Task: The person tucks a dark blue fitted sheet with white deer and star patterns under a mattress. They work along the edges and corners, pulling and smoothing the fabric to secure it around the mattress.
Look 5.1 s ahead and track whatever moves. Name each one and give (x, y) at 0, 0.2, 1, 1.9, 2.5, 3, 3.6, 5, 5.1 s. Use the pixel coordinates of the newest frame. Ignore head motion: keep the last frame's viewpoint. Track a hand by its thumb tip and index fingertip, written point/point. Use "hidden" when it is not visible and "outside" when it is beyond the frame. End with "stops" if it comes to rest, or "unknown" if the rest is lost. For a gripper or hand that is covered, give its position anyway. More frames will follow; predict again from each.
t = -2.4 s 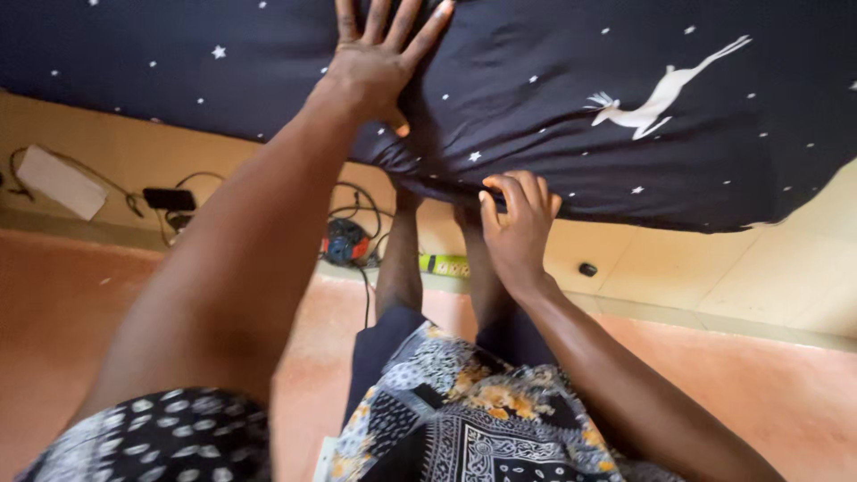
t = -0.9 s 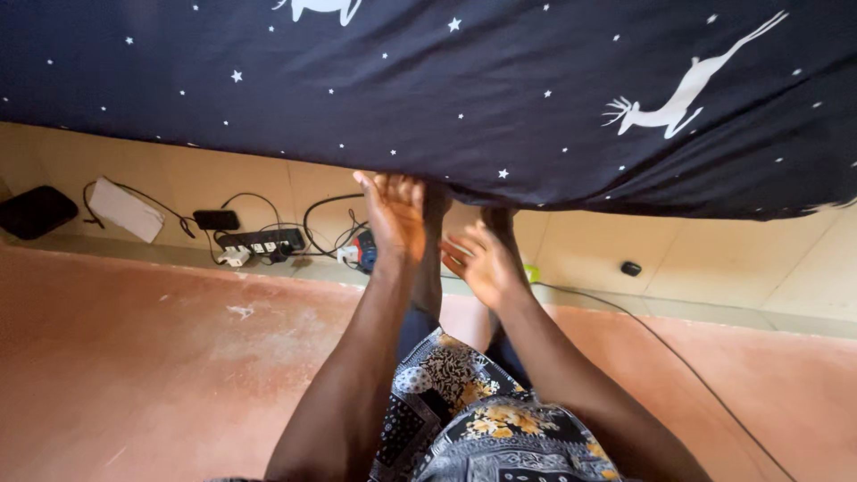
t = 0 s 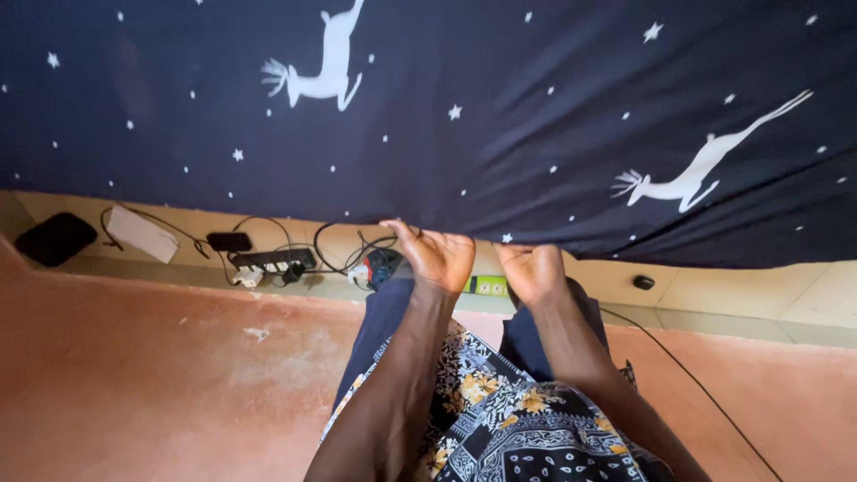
dark blue fitted sheet with white deer and stars: (428, 120) (427, 108) (439, 126) (474, 105) (460, 87) (452, 126) (485, 154) (471, 149) (471, 143)
left hand: (379, 216)/(422, 178) (380, 212)/(429, 167) (376, 207)/(431, 158) (429, 209)/(476, 189) (433, 195)/(479, 170) (436, 205)/(468, 182) (582, 278)/(584, 276) (435, 239)/(506, 223) (435, 236)/(507, 226)
right hand: (536, 208)/(518, 192) (537, 207)/(521, 194) (507, 225)/(501, 221) (541, 237)/(531, 189) (540, 219)/(541, 174) (529, 236)/(525, 226) (683, 266)/(660, 286) (579, 262)/(580, 253) (581, 258)/(582, 256)

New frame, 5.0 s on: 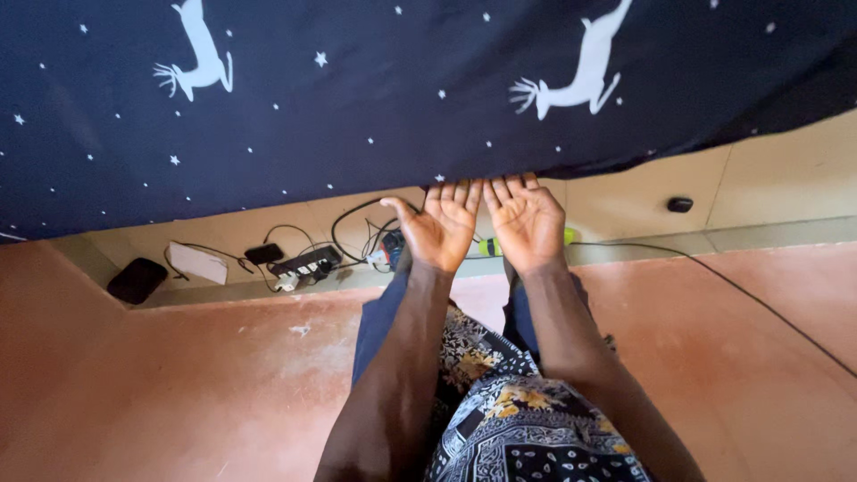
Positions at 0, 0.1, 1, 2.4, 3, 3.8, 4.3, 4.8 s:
dark blue fitted sheet with white deer and stars: (382, 96) (378, 89) (373, 42) (338, 100) (379, 35) (372, 1) (383, 6) (418, 53)
left hand: (378, 196)/(449, 165) (374, 194)/(445, 166) (441, 135)/(471, 123) (579, 90)/outside (588, 101)/outside (580, 86)/outside (582, 79)/outside (582, 73)/outside
right hand: (528, 185)/(527, 176) (528, 180)/(529, 177) (512, 135)/(501, 107) (589, 104)/outside (569, 103)/outside (564, 76)/outside (568, 74)/outside (567, 81)/outside

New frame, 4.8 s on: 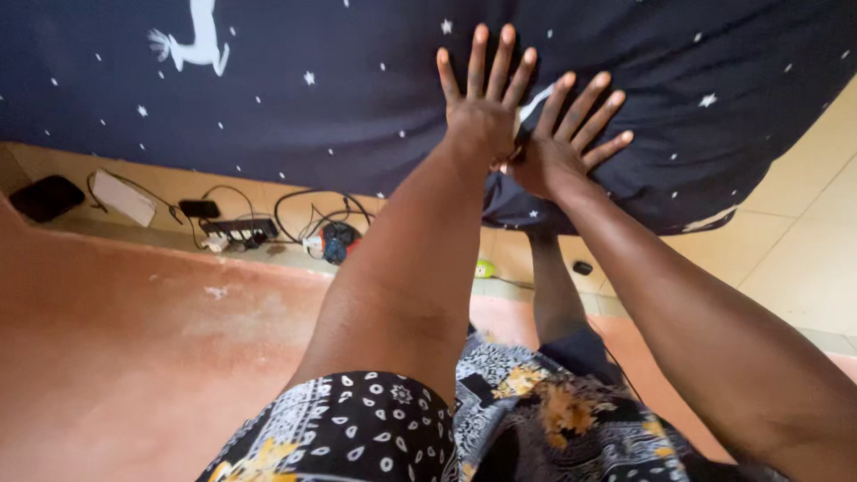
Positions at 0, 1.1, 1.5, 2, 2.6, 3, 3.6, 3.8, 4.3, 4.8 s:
dark blue fitted sheet with white deer and stars: (388, 96) (437, 116) (400, 100) (418, 130) (427, 120) (422, 92) (418, 107) (411, 121) (419, 122) (430, 125)
left hand: (506, 153)/(532, 51) (521, 182)/(520, 146) (455, 250)/(452, 236) (399, 218)/(448, 196) (408, 200)/(461, 184) (416, 181)/(472, 160) (411, 184)/(467, 167) (412, 187)/(449, 163) (425, 193)/(459, 160) (499, 222)/(499, 208)
right hand: (495, 155)/(577, 78) (658, 234)/(648, 257) (645, 236)/(633, 248) (504, 229)/(494, 221) (519, 223)/(514, 195) (537, 184)/(534, 181) (536, 188)/(523, 172) (527, 220)/(519, 209) (550, 211)/(542, 206) (600, 226)/(606, 212)

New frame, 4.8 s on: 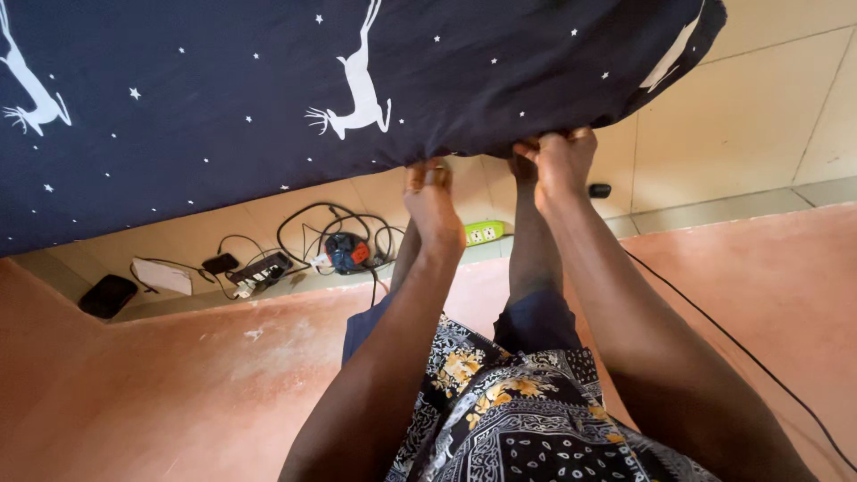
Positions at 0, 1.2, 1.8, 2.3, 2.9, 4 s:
dark blue fitted sheet with white deer and stars: (301, 94) (314, 95) (320, 98) (315, 113) (324, 114) (304, 85)
left hand: (435, 171)/(428, 155) (426, 163)/(448, 145) (473, 182)/(450, 133) (460, 129)/(458, 116) (461, 157)/(446, 136) (493, 200)/(504, 172)
right hand: (542, 129)/(544, 110) (565, 105)/(555, 109) (577, 105)/(575, 128) (550, 136)/(531, 141) (543, 136)/(531, 116) (565, 135)/(552, 126)

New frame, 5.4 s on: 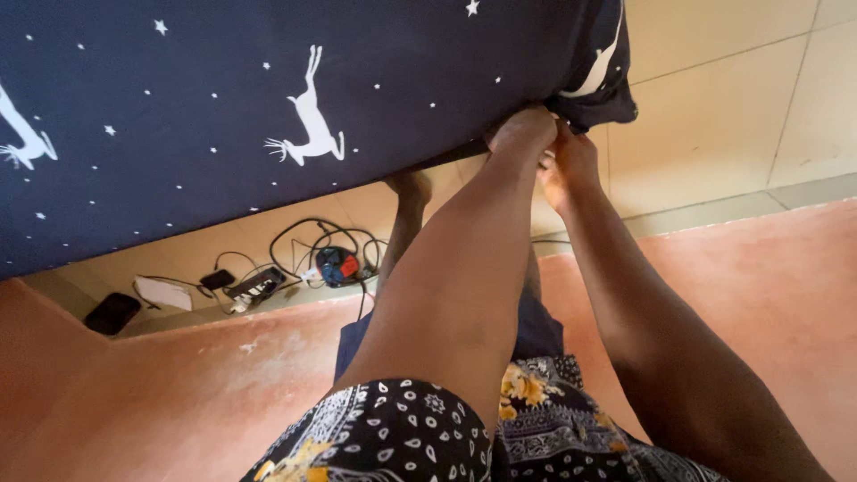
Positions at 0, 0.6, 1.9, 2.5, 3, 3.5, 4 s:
dark blue fitted sheet with white deer and stars: (274, 102) (293, 100) (319, 122) (318, 121) (287, 115) (278, 120) (265, 95)
left hand: (546, 117)/(542, 128) (541, 126)/(540, 105) (543, 144)/(540, 132) (512, 168)/(520, 130) (524, 159)/(528, 141) (506, 216)/(493, 159) (501, 165)/(493, 151)
right hand: (553, 115)/(547, 121) (603, 105)/(607, 106) (553, 136)/(568, 139) (547, 142)/(552, 137) (550, 135)/(558, 150) (540, 151)/(561, 158) (537, 140)/(543, 130)

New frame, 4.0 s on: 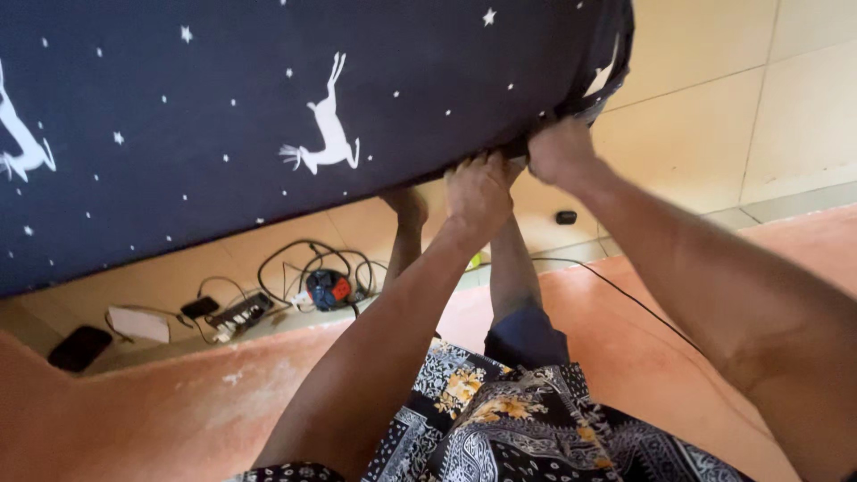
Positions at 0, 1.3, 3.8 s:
dark blue fitted sheet with white deer and stars: (274, 107) (291, 67) outside
left hand: (504, 175)/(496, 162) (534, 163)/(523, 162) (598, 52)/(618, 24)
right hand: (536, 153)/(540, 144) (581, 94)/(572, 98) (573, 84)/(579, 60)

